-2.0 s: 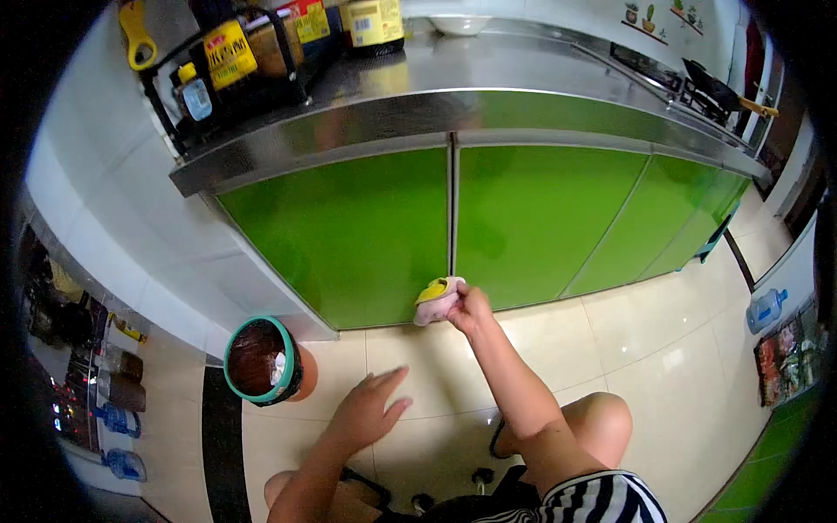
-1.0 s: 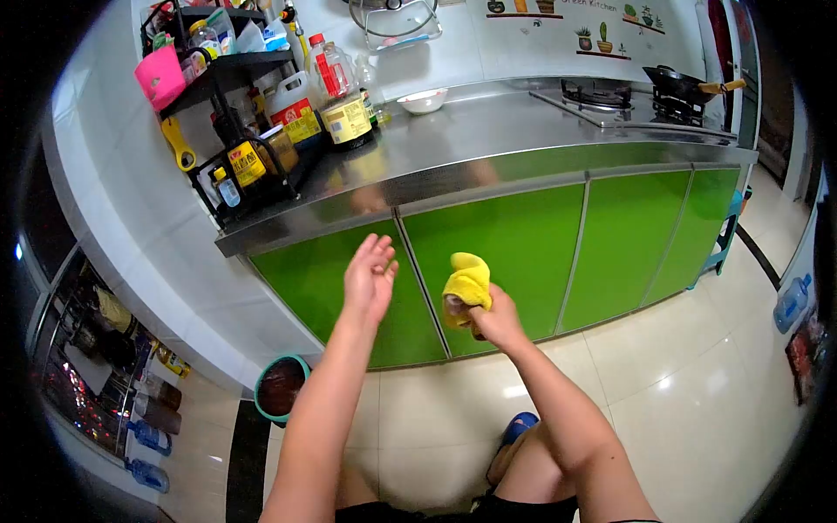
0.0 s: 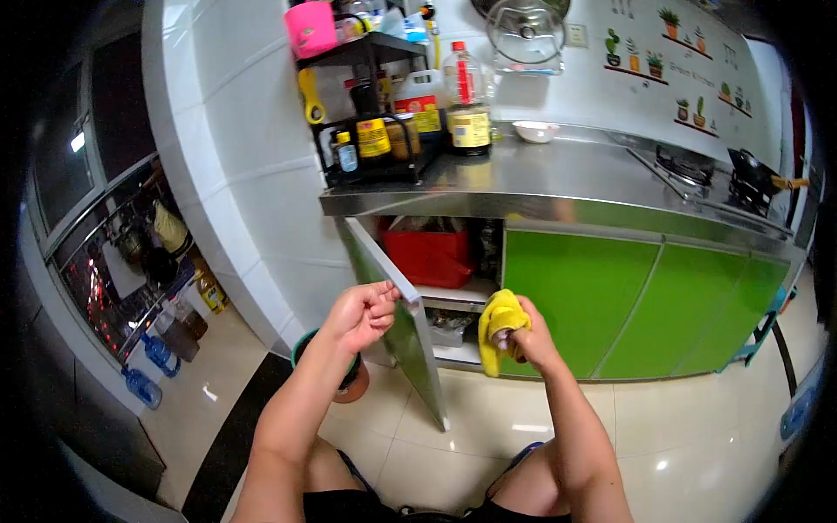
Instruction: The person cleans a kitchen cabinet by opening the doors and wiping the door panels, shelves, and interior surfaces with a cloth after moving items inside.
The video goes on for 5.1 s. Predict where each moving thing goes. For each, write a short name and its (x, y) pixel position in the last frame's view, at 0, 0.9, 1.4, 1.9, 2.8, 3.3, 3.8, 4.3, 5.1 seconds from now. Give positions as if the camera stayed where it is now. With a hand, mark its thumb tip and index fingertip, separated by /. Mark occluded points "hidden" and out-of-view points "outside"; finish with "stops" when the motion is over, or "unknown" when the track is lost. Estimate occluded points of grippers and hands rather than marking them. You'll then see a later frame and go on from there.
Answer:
yellow and pink cloth: (501, 327) (272, 317) (323, 248) (290, 305) (310, 262) (324, 234) (326, 253) (328, 244) (324, 235)
green cabinet door with silver backing: (399, 324) (344, 313) (344, 311) (346, 318) (343, 315) (340, 324) (340, 319) (332, 327) (325, 329)
left hand: (383, 296)/(393, 286) (290, 354)/(288, 319) (288, 346)/(286, 313) (278, 340)/(283, 316) (268, 340)/(278, 315) (260, 337)/(272, 315) (260, 337)/(270, 313) (255, 338)/(265, 318) (233, 329)/(249, 322)
right hand: (508, 328)/(504, 302) (290, 341)/(262, 321) (332, 250)/(315, 238) (296, 320)/(280, 304) (323, 273)/(303, 256) (336, 244)/(323, 224) (329, 251)/(320, 229) (336, 253)/(327, 224) (332, 245)/(320, 222)

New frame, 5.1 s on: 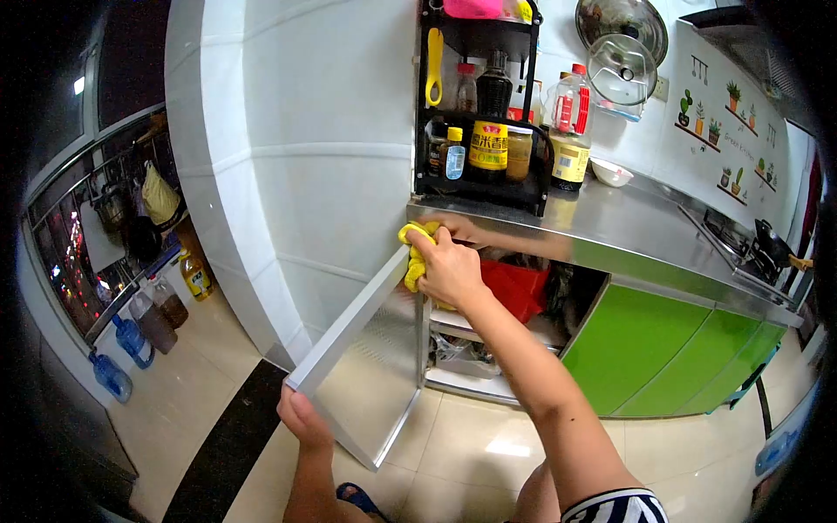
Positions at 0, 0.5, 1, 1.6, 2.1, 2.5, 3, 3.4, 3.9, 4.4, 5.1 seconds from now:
yellow and pink cloth: (416, 256) (427, 266) (418, 270) (425, 277) (361, 370) (393, 318) (414, 371) (386, 347) (385, 411) (387, 420) (375, 439)
green cabinet door with silver backing: (370, 360) (366, 369) (361, 369) (370, 367) (388, 345) (381, 349) (378, 343) (379, 349) (379, 353) (378, 357) (384, 365)
left hand: (288, 391)/(303, 371) (296, 388)/(304, 370) (299, 389)/(310, 373) (298, 393)/(310, 370) (285, 397)/(304, 370) (274, 408)/(274, 374) (281, 418)/(279, 386) (282, 415)/(295, 377) (284, 422)/(274, 383) (271, 416)/(276, 375) (272, 415)/(291, 382)
right hand: (424, 270)/(413, 238) (430, 249)/(431, 240) (426, 248)/(420, 236) (422, 275)/(430, 248) (350, 376)/(355, 351) (382, 315)/(396, 291) (408, 367)/(419, 356) (383, 351)/(413, 321) (366, 413)/(388, 388) (380, 415)/(389, 404) (362, 459)/(376, 426)

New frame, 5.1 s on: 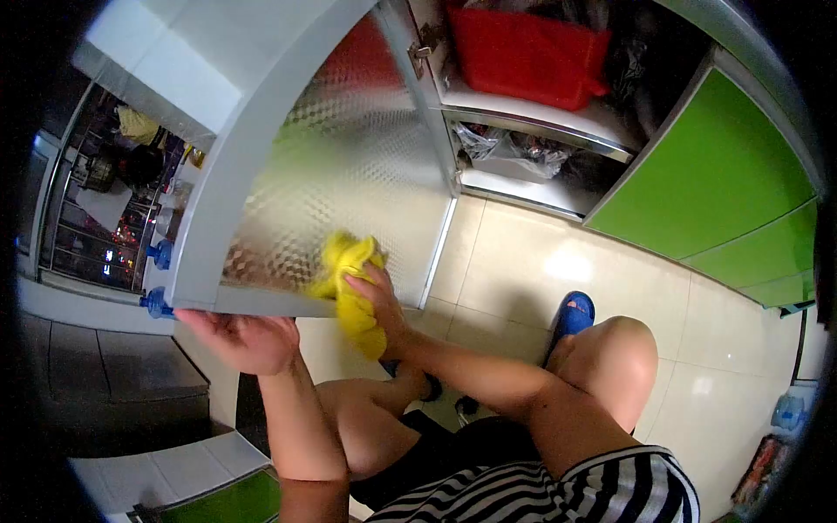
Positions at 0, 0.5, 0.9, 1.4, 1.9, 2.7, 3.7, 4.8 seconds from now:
yellow and pink cloth: (357, 294) (417, 284) (417, 291) (421, 293) (433, 316) (447, 280) (424, 307) (446, 264)
green cabinet door with silver backing: (333, 183) (343, 168) (334, 182) (331, 197) (352, 191) (355, 177) (353, 172) (334, 188)
left hand: (179, 316)/(187, 261) (164, 331)/(179, 250) (166, 337)/(178, 256) (172, 351)/(179, 280) (239, 295)/(244, 246) (277, 272)/(272, 260) (295, 280)/(281, 271) (271, 281)/(270, 269)
right hand: (346, 324)/(353, 276) (410, 295)/(423, 273) (417, 297)/(418, 275) (418, 305)/(422, 279) (434, 312)/(430, 308) (450, 274)/(447, 268) (422, 302)/(430, 290) (447, 258)/(449, 253)

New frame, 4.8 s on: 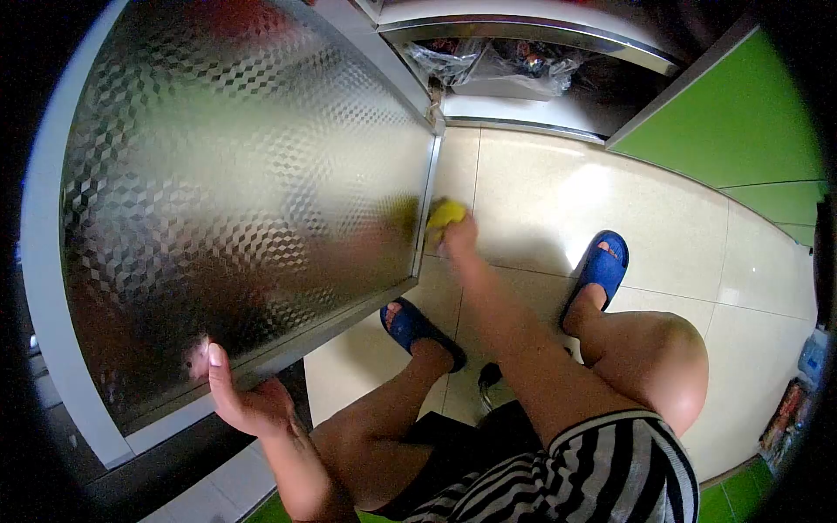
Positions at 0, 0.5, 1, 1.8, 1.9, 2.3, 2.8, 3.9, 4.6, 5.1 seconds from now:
yellow and pink cloth: (445, 220) (427, 255) (420, 270) (426, 274) (423, 269) (435, 219) (444, 215) (450, 219) (494, 196) (524, 147)
green cabinet door with silver backing: (249, 196) (249, 193) (246, 201) (251, 195) (252, 192) (252, 197) (258, 191) (249, 178) (261, 175) (265, 179)
left hand: (209, 355)/(207, 334) (209, 350)/(205, 332) (210, 359)/(206, 338) (205, 352)/(202, 330) (205, 349)/(204, 325) (208, 358)/(207, 330) (198, 366)/(196, 337) (205, 353)/(202, 327) (199, 350)/(200, 321) (192, 358)/(185, 333)
right hand: (444, 213)/(446, 205) (425, 261)/(425, 240) (421, 273)/(425, 252) (416, 279)/(415, 264) (417, 274)/(416, 256) (440, 215)/(449, 187) (448, 211)/(445, 175) (465, 217)/(464, 189) (502, 187)/(520, 148) (529, 135)/(548, 105)

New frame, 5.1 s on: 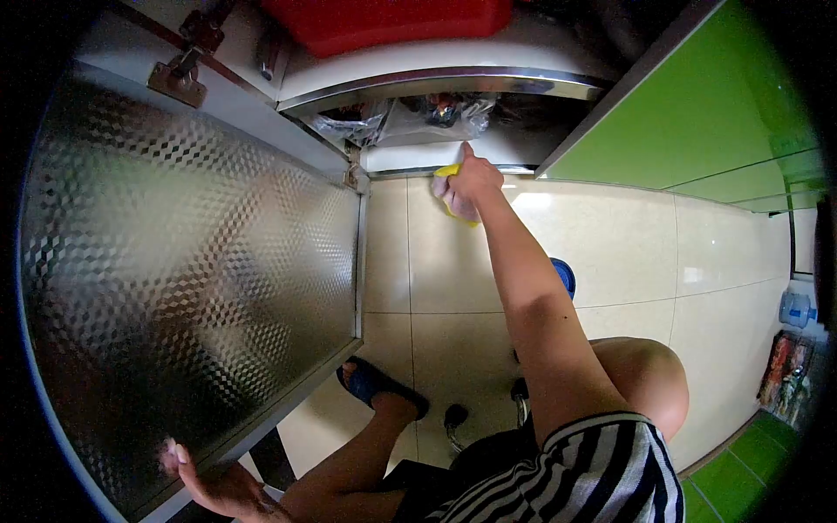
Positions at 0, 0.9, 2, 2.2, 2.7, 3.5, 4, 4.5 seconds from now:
yellow and pink cloth: (450, 194) (467, 185) (442, 261) (448, 257) (552, 220) (548, 223) (499, 216) (497, 216)
green cabinet door with silver backing: (196, 281) (195, 277) (199, 275) (200, 276) (204, 283) (211, 290) (223, 285) (222, 286)
left hand: (172, 459)/(161, 436) (169, 451)/(167, 432) (168, 452)/(165, 434) (172, 450)/(172, 439) (166, 448)/(163, 424) (183, 479)/(161, 454) (162, 465)/(162, 442) (160, 471)/(154, 436)
right hand: (453, 181)/(471, 145) (473, 181)/(481, 145) (437, 253)/(426, 237) (446, 252)/(448, 241) (556, 219)/(565, 209) (543, 218)/(562, 190) (500, 216)/(501, 179) (495, 212)/(502, 175)

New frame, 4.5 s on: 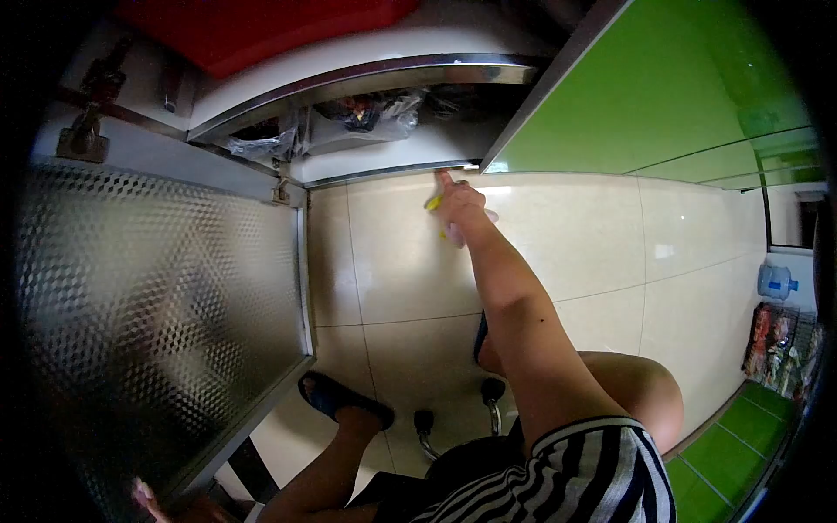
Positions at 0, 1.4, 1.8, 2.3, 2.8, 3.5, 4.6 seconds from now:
yellow and pink cloth: (442, 216) (354, 285) (280, 326) (251, 249) (307, 260) (306, 225) (314, 255)
green cabinet door with silver backing: (163, 324) (141, 340) (131, 355) (127, 335) (131, 334) stops
left hand: (141, 506)/(131, 475) (148, 482)/(144, 468) (153, 486)/(146, 469) (155, 492)/(148, 468) (172, 503)/(159, 482) stops
right hand: (439, 212)/(445, 171) (351, 276)/(354, 257) (279, 342)/(272, 320) (234, 292)/(230, 269) (296, 282)/(300, 280) (305, 233)/(304, 227) (313, 261)/(309, 251)

